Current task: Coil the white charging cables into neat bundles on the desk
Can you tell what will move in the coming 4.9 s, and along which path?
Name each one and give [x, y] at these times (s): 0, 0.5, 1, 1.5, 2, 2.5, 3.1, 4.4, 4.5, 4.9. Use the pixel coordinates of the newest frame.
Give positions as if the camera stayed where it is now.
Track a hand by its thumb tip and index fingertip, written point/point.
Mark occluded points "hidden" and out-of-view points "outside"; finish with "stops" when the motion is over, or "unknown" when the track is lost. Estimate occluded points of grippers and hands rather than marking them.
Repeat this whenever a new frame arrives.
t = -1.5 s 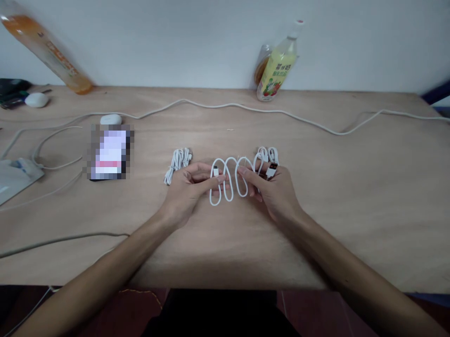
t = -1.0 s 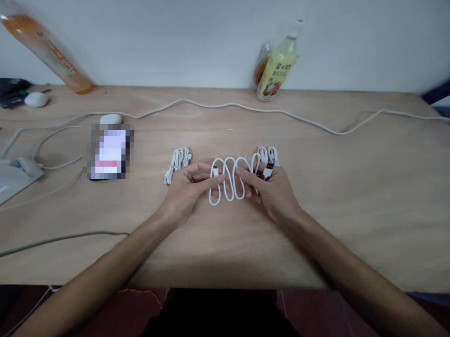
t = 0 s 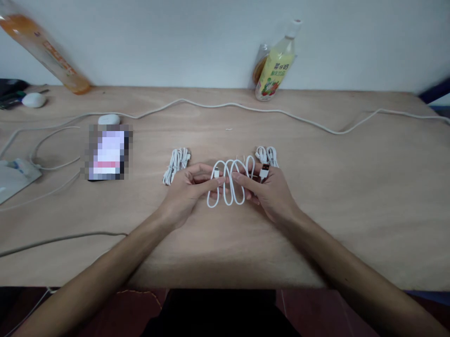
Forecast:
white USB charging cable: [233, 181] [234, 180] [233, 178] [234, 178] [234, 179] [232, 177] [228, 174] [224, 171] stops
left hand: [232, 181]/[222, 177] [232, 183]/[222, 177] [231, 179]/[220, 176] [231, 179]/[220, 174] [231, 178]/[220, 173] [229, 172]/[219, 169] [219, 163]/[222, 165] [216, 164]/[214, 162] stops
right hand: [227, 173]/[235, 177] [228, 173]/[238, 178] [234, 166]/[238, 175] [236, 163]/[238, 173] [233, 165]/[239, 180] [234, 164]/[242, 181] [234, 166]/[239, 185] [235, 174]/[232, 173] [238, 175]/[234, 172] [239, 172]/[234, 170]

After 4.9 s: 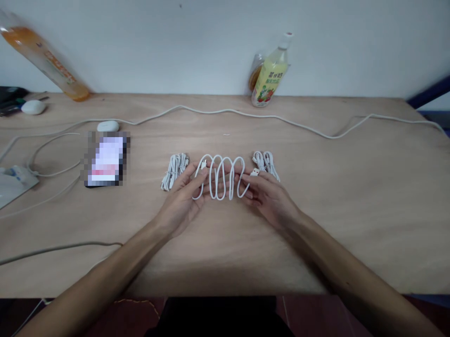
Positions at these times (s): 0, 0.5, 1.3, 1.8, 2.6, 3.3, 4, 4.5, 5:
white USB charging cable: [223, 177] [222, 177] [217, 186] [217, 193] [227, 198] [230, 201] [227, 207] [230, 207] [226, 205]
left hand: [212, 169]/[212, 166] [213, 169]/[212, 167] [230, 182]/[228, 177] [221, 173]/[226, 197] [220, 182]/[214, 205] [224, 193]/[225, 209] [224, 190]/[219, 214] [227, 194]/[228, 211] [228, 187]/[221, 220]
right hand: [236, 177]/[232, 175] [238, 176]/[233, 174] [224, 191]/[215, 183] [214, 203]/[223, 171] [222, 194]/[222, 195] [224, 184]/[230, 201] [227, 192]/[226, 208] [228, 188]/[235, 214] [231, 192]/[228, 206]

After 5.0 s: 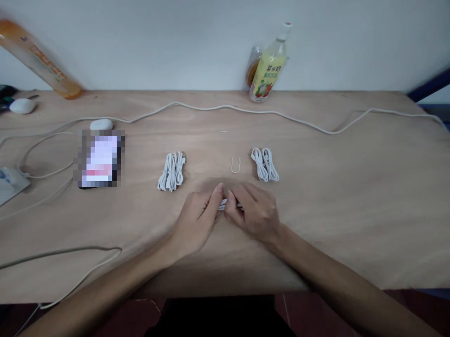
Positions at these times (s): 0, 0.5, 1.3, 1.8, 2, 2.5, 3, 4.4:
white USB charging cable: [224, 204] [221, 208] [226, 209] [230, 209] [227, 208] [227, 215] [223, 209] [224, 199]
left hand: [225, 187]/[218, 219] [226, 191]/[221, 214] [222, 192]/[220, 212] [227, 200]/[226, 209] [222, 196]/[223, 213] [222, 206]/[225, 221] [220, 196]/[220, 224] [219, 192]/[216, 203]
right hand: [228, 191]/[225, 206] [225, 191]/[226, 201] [225, 187]/[226, 207] [225, 190]/[238, 218] [224, 191]/[232, 219] [230, 192]/[233, 223] [231, 193]/[230, 217] [232, 181]/[221, 172]

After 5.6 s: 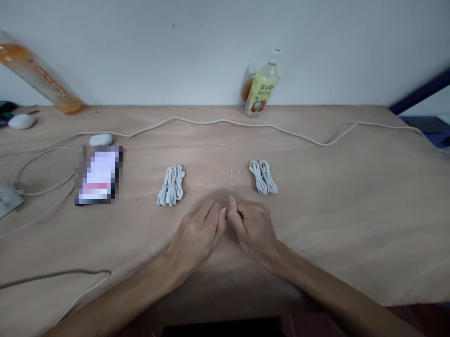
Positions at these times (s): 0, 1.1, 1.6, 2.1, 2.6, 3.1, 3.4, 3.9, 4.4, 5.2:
white USB charging cable: hidden hidden hidden [222, 214] [228, 220] [225, 218] [219, 210] [230, 219] stops
left hand: [224, 212]/[224, 224] [234, 216]/[224, 223] [219, 202]/[222, 224] [227, 207]/[230, 205] [222, 204]/[219, 219] [223, 203]/[225, 221] [229, 209]/[224, 213] [227, 208]/[221, 219] [228, 208]/[221, 219] [224, 207]/[221, 218]
right hand: [230, 198]/[234, 227] [216, 213]/[238, 230] [223, 204]/[225, 230] [223, 194]/[241, 220] [220, 202]/[228, 226] [227, 199]/[231, 225] [227, 196]/[237, 222] [224, 199]/[236, 227] [227, 198]/[237, 227] [223, 197]/[233, 223]

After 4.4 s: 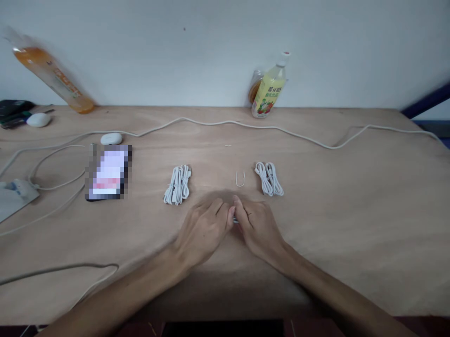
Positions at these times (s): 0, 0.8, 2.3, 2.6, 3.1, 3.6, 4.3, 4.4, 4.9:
white USB charging cable: [235, 220] [232, 218] [223, 197] [222, 196] [213, 187] [204, 180] [221, 193] [221, 193] [224, 192]
white twist tie: [240, 180] [240, 180] [240, 180] [240, 177] [236, 180] [216, 198] [217, 195] [216, 194] [224, 189]
left hand: [233, 208]/[226, 219] [229, 207]/[226, 218] [209, 191]/[209, 216] [208, 190]/[207, 216] [208, 179]/[199, 207] [208, 168]/[191, 202] [219, 181]/[207, 212] [219, 180]/[209, 213] [225, 183]/[215, 215]
right hand: [232, 198]/[242, 228] [229, 198]/[237, 224] [241, 191]/[236, 184] [242, 188]/[237, 186] [237, 187]/[235, 189] [227, 206]/[223, 210] [226, 204]/[222, 207] [226, 203]/[222, 205] [229, 199]/[227, 202]

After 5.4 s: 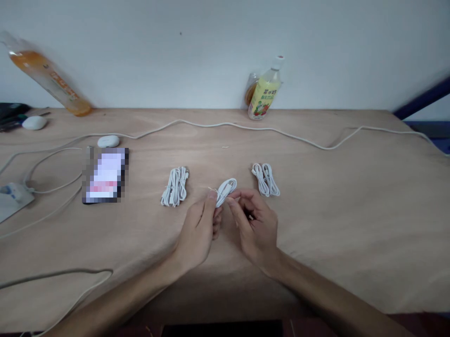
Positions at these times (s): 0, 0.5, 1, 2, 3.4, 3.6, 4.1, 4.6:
white USB charging cable: [223, 194] [225, 192] [222, 193] [229, 202] [220, 197] [222, 198] [230, 196] [230, 203]
white twist tie: [217, 192] [219, 191] [224, 197] [234, 209] [223, 206] [223, 205] hidden hidden
left hand: [226, 187]/[213, 217] [226, 188]/[215, 218] [226, 187]/[210, 216] [235, 198]/[208, 223] [219, 197]/[209, 217] [220, 198]/[211, 220] [226, 194]/[226, 198] [226, 209]/[239, 199]
right hand: [229, 198]/[226, 201] [227, 199]/[225, 203] [232, 199]/[236, 198] [224, 196]/[235, 214] [225, 201]/[229, 216] [228, 202]/[227, 216] [234, 198]/[232, 210] [234, 198]/[244, 213]

